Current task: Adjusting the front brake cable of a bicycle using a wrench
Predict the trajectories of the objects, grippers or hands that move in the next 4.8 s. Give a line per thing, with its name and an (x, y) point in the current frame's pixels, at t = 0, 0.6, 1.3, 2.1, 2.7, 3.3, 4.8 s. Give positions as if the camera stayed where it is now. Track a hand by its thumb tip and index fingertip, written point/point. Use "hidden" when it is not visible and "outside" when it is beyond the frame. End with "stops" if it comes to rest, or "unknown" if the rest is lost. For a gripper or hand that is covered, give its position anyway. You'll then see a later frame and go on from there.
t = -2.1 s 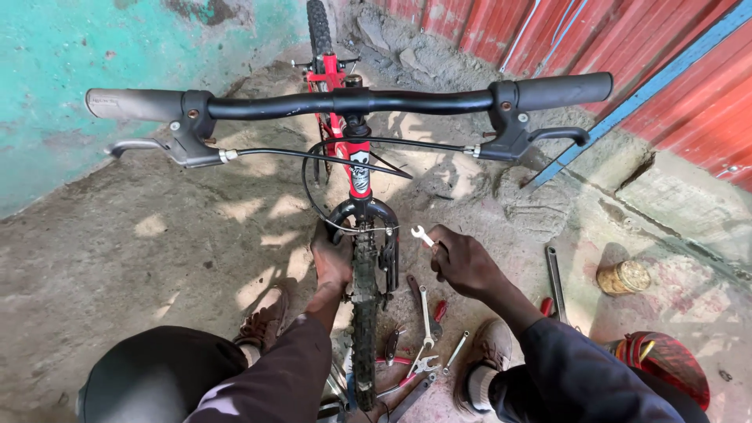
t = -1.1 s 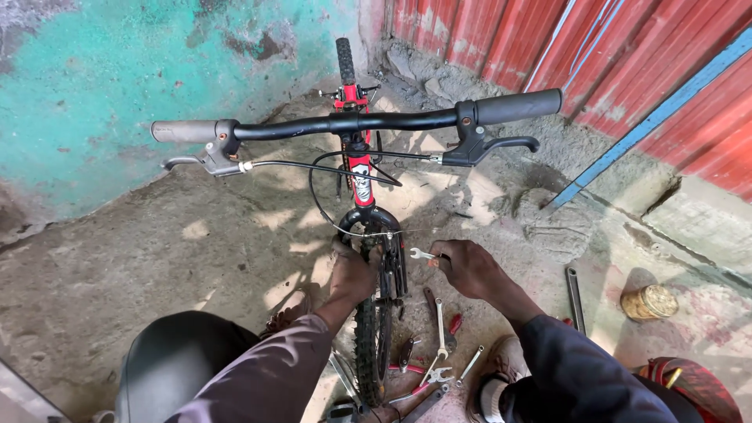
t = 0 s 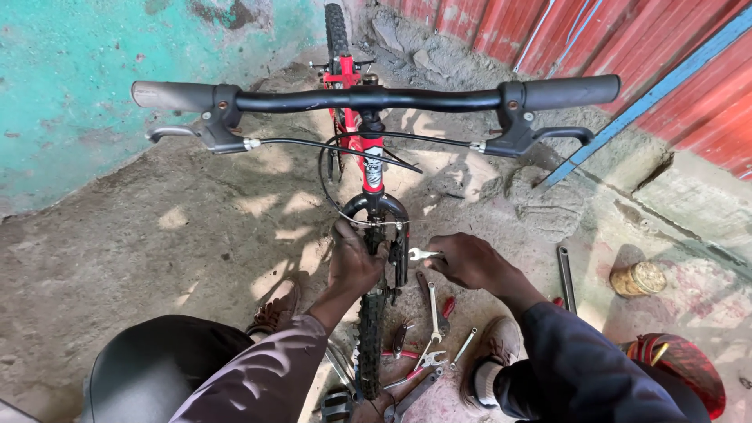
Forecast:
small silver combination wrench: (429, 254) (426, 281) (433, 289) (419, 221) (389, 208) (343, 206) (356, 197)
red bicycle with black handlebar: (372, 168) (368, 169) (369, 171) (377, 169) (389, 172) stops
left hand: (388, 246)/(357, 231) (383, 241)/(349, 225) (382, 239)/(344, 218) (384, 246)/(349, 223) (357, 232)/(358, 224) (359, 224)/(362, 241) (363, 226)/(368, 239)
right hand: (431, 260)/(434, 259) (438, 277)/(438, 282) (442, 292)/(440, 294) (403, 235)/(414, 223) (381, 220)/(379, 210) (349, 219)/(346, 208) (355, 208)/(355, 207)

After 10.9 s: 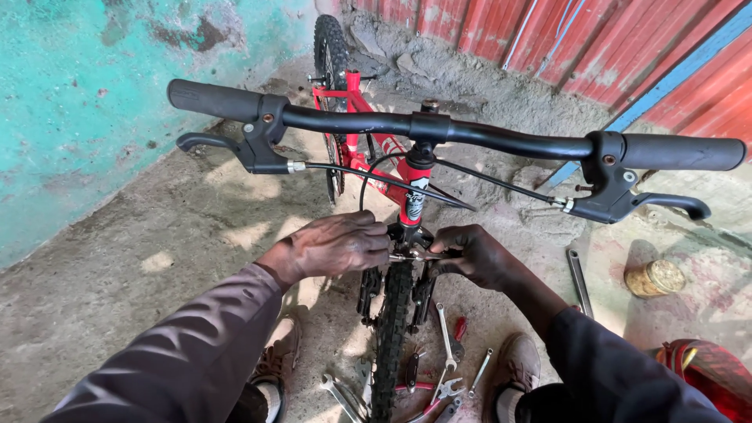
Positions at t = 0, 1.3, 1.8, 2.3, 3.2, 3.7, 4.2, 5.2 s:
small silver combination wrench: (430, 256) (433, 243) (454, 249) (492, 245) (455, 274) (450, 278) (472, 297) (424, 276)
red bicycle with black handlebar: (414, 197) (424, 196) (420, 197) (394, 192) (401, 195) (403, 194) (405, 194) (397, 197)
left hand: (352, 216)/(379, 220) (370, 226)/(369, 227) (391, 249)/(409, 253) (405, 266)/(409, 253) (428, 263)/(427, 260) (426, 266)/(427, 267) (414, 268)/(419, 262) (410, 266)/(413, 275)
right hand: (428, 272)/(433, 260) (429, 254)/(428, 249) (462, 253)/(465, 256) (480, 256)/(483, 254) (461, 247)/(444, 246) (462, 251)/(445, 264) (434, 308)/(433, 298) (420, 277)/(408, 296)

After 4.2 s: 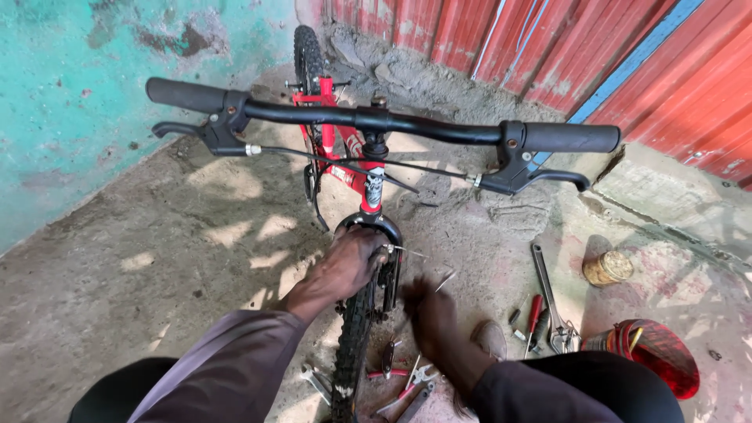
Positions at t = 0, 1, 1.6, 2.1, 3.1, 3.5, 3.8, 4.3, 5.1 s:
small silver combination wrench: (438, 287) (391, 265) (422, 233) (412, 251) (409, 246) (406, 260) (407, 255) (406, 254) (322, 268)
red bicycle with black handlebar: (374, 188) (368, 191) (360, 192) (371, 184) (358, 191) (363, 191) stops
left hand: (382, 258)/(387, 252) (379, 257)/(382, 265) (336, 248)/(359, 234) (387, 271)/(338, 239) (390, 259)/(334, 243) (389, 260)/(337, 242) (392, 262)/(338, 243) (395, 260)/(338, 242) (369, 269)/(352, 253)
right hand: (403, 297)/(403, 289) (388, 266)/(376, 284) (421, 245)/(432, 239) (412, 259)/(413, 257) (412, 254)/(408, 240) (417, 261)/(420, 261) (412, 257)/(418, 257) (412, 255)/(413, 255) (338, 252)/(340, 248)

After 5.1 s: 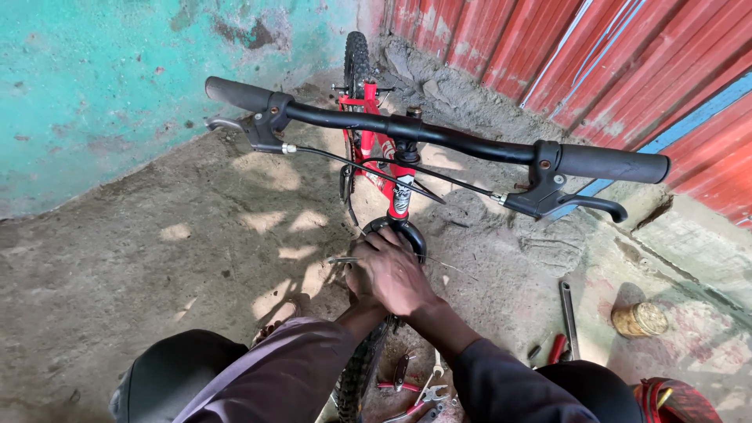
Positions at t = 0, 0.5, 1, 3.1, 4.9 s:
small silver combination wrench: (349, 260) (412, 246) (398, 253) (401, 252) (405, 250)
left hand: (392, 269)/(378, 250) (403, 259)/(363, 240) (397, 262)/(363, 242) (399, 252)/(363, 240) (407, 252)/(362, 237)
right hand: (366, 246)/(369, 243) (412, 253)/(426, 242) (405, 261)/(404, 253) (410, 262)/(419, 243) (410, 258)/(409, 247)

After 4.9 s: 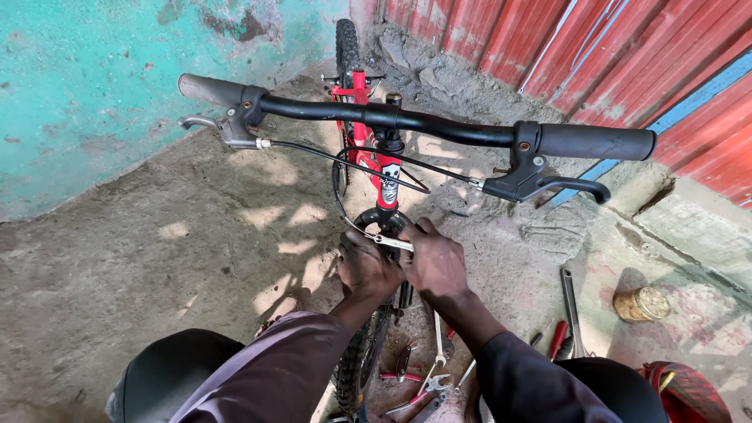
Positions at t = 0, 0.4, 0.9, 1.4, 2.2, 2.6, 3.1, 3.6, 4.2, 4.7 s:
small silver combination wrench: (399, 244) (397, 245) (395, 240) (411, 249) (403, 256) (404, 253) (407, 250) (414, 246) (424, 239) (425, 214)
left hand: (403, 246)/(357, 233) (405, 250)/(359, 233) (401, 254)/(358, 236) (410, 261)/(371, 232) (414, 239)/(363, 229) (412, 249)/(357, 231) (422, 251)/(356, 230) (422, 257)/(352, 229) stops
right hand: (405, 252)/(403, 241) (407, 252)/(399, 242) (414, 254)/(408, 240) (416, 260)/(412, 238) (418, 258)/(409, 250) (416, 254)/(412, 251) (415, 255)/(411, 249) (416, 254)/(422, 248) (430, 241)/(426, 239) (421, 221)/(417, 220)

